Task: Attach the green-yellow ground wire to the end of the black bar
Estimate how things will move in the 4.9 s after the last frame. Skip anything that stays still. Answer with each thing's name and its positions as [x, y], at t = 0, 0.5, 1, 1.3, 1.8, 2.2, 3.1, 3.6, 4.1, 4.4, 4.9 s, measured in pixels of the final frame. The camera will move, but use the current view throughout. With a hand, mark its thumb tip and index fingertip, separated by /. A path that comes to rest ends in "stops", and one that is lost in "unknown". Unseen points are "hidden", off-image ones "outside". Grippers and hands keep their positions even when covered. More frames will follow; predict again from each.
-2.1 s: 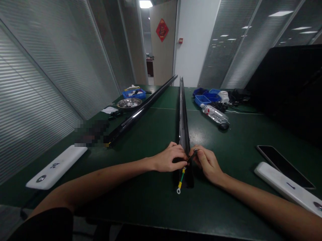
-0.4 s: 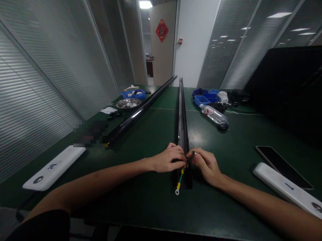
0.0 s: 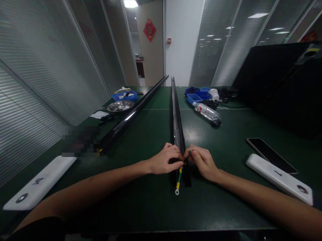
right hand: [192, 151]/[184, 160] [191, 153]/[184, 159] [192, 153]/[184, 160] [192, 153]/[185, 161] [191, 154]/[184, 161] [192, 155]/[185, 162] [191, 151]/[185, 159] [188, 149]/[184, 154] [185, 150]/[184, 155] [191, 145]/[185, 149] [196, 145]/[188, 149]

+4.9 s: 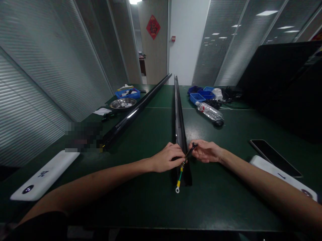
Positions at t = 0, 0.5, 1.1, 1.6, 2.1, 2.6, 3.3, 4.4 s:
green-yellow ground wire: [180, 177] [180, 177] [180, 176] [180, 176] [180, 177] [180, 177] [180, 178] [187, 179]
right hand: [198, 145]/[190, 149] [200, 149]/[191, 153] [195, 155]/[190, 157] [193, 152]/[190, 155] [195, 149]/[189, 154] [194, 147]/[187, 154] [193, 145]/[185, 154] [190, 141]/[185, 156]

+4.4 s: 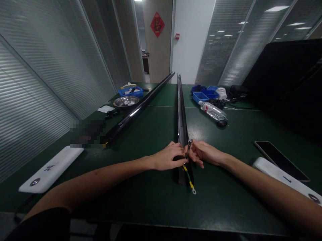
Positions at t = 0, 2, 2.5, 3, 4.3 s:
right hand: [192, 140]/[187, 155] [189, 146]/[186, 149] [189, 148]/[186, 151] [189, 151]/[186, 157] [188, 153]/[185, 157]

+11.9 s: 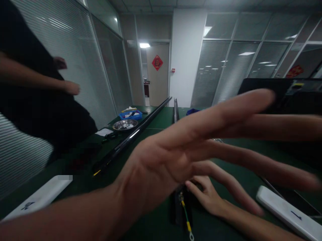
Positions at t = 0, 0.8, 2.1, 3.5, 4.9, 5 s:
left hand: [160, 149]/[199, 131] [182, 194]/[184, 195] [186, 193]/[185, 195] [185, 196]/[184, 195] [185, 193]/[184, 196] [184, 193]/[184, 197]
right hand: [184, 181]/[181, 178] [185, 184]/[184, 192] stops

